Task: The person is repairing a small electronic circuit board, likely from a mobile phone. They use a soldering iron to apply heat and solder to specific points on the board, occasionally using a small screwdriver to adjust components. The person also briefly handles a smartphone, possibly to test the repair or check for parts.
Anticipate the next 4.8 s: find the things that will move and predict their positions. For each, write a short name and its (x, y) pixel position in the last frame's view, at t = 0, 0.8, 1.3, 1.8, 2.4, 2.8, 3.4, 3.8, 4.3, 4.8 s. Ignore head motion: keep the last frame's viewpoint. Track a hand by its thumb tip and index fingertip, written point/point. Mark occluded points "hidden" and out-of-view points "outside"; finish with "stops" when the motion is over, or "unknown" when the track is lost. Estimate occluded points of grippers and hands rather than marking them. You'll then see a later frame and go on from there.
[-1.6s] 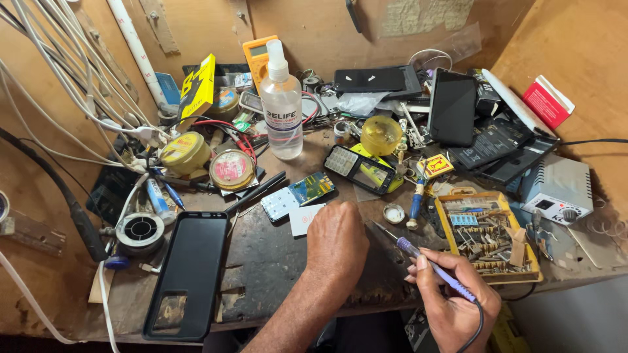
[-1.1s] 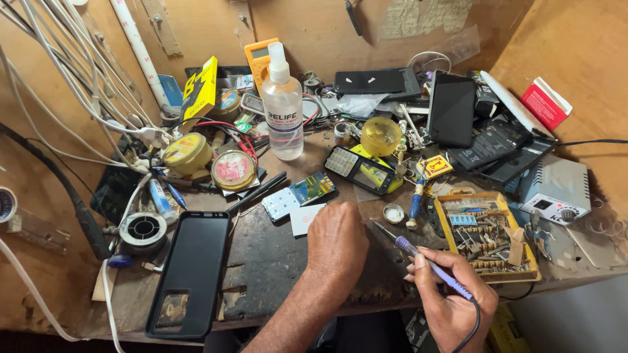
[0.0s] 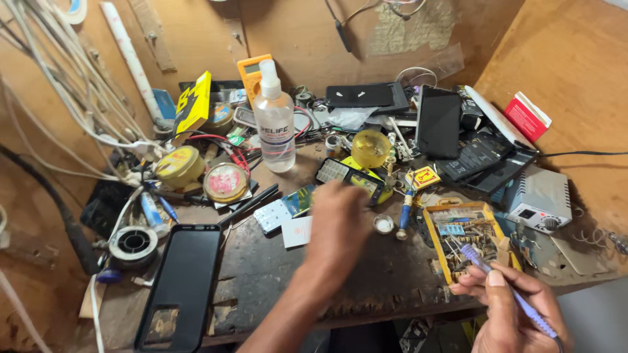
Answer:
purple-handled soldering iron: (496, 278) (401, 250) (393, 255) (388, 254) (393, 252) (394, 251) (381, 250) stops
small white-backed phone LCD screen: (297, 231) (311, 226) (302, 211) (302, 209) (288, 215) (302, 214) (305, 214) stops
left hand: (357, 203)/(365, 196) (323, 234)/(279, 213) (308, 222)/(295, 209) (304, 223)/(290, 214) (301, 218)/(290, 207) (316, 223)/(299, 207) (309, 221)/(296, 204) (306, 220)/(296, 204) (307, 224)/(296, 205) (310, 224)/(295, 207)
right hand: (498, 275)/(494, 272) (401, 248)/(392, 235) (387, 255)/(383, 241) (384, 254)/(379, 241) (394, 250)/(389, 239) (394, 250)/(389, 239) (374, 252)/(371, 238) (375, 254)/(371, 240) stops

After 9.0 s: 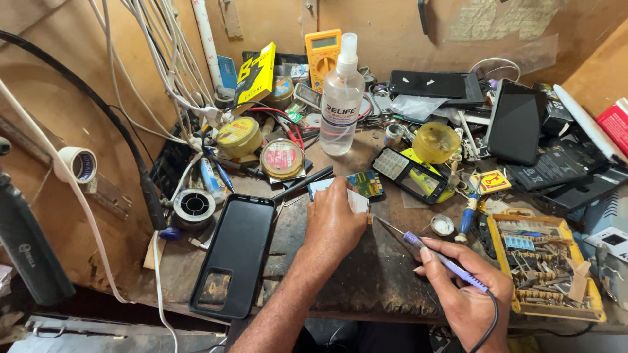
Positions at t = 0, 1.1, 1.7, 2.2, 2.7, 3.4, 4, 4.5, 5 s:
small white-backed phone LCD screen: (357, 203) (357, 202) (358, 203) (358, 202) (357, 203) (358, 202) (357, 203) (357, 202) (342, 204)

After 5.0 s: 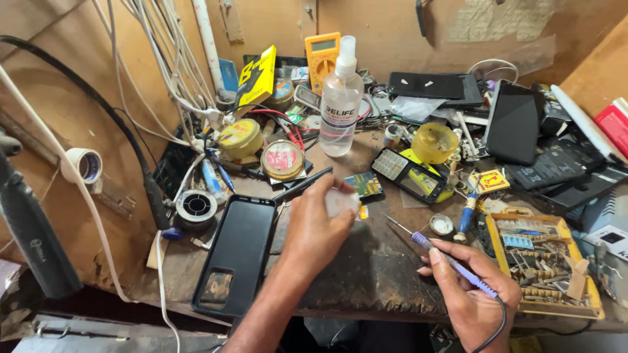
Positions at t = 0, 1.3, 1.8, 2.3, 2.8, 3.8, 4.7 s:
small white-backed phone LCD screen: (342, 204) (351, 208) (360, 215) (363, 218) (372, 220) (359, 214) (359, 214)
left hand: (351, 209)/(347, 190) (330, 224)/(353, 186) (349, 227)/(357, 200) (368, 235)/(345, 227) (385, 219)/(372, 200) (374, 223)/(345, 198) (375, 221)/(344, 197)
right hand: (436, 256)/(437, 242) (442, 257)/(442, 243) (444, 256)/(445, 242) (446, 253)/(448, 240) (449, 255)/(452, 241) (442, 262)/(441, 248) (440, 267)/(439, 251)

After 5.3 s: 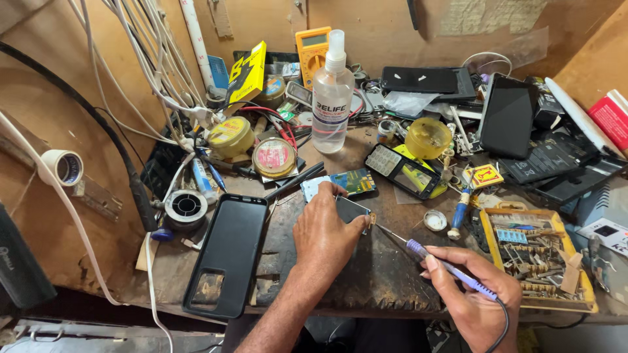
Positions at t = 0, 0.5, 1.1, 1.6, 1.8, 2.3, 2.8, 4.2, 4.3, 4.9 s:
small white-backed phone LCD screen: (351, 211) (352, 211) (352, 211) (352, 211) (352, 211) (352, 211) (352, 211) (365, 223) stops
left hand: (369, 219)/(338, 194) (369, 219)/(337, 195) (368, 219)/(338, 195) (368, 219)/(337, 195) (368, 219)/(338, 195) (369, 219)/(338, 195) (371, 219)/(338, 195) (369, 216)/(349, 211) stops

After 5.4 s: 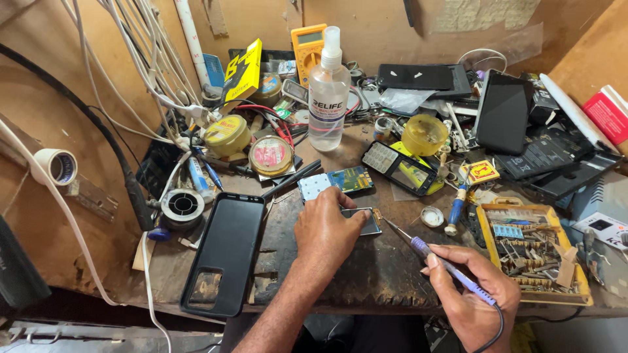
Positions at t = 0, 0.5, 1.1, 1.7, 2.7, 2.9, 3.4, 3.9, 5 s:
small white-backed phone LCD screen: (363, 222) (362, 221) (363, 222) (363, 222) (363, 222) (363, 222) (363, 222) (363, 222) (349, 204)
left hand: (367, 215)/(346, 211) (366, 215)/(346, 209) (367, 215)/(347, 210) (367, 215)/(347, 209) (367, 215)/(347, 211) (367, 215)/(347, 210) (366, 215)/(346, 211) (367, 216)/(347, 211) (357, 204)/(339, 175)
right hand: (433, 261)/(435, 246) (426, 257)/(430, 241) (426, 257)/(430, 241) (426, 256)/(429, 240) (425, 256)/(429, 240) (427, 256)/(430, 240) (425, 256)/(429, 240) (428, 257)/(431, 241) (437, 252)/(440, 233)

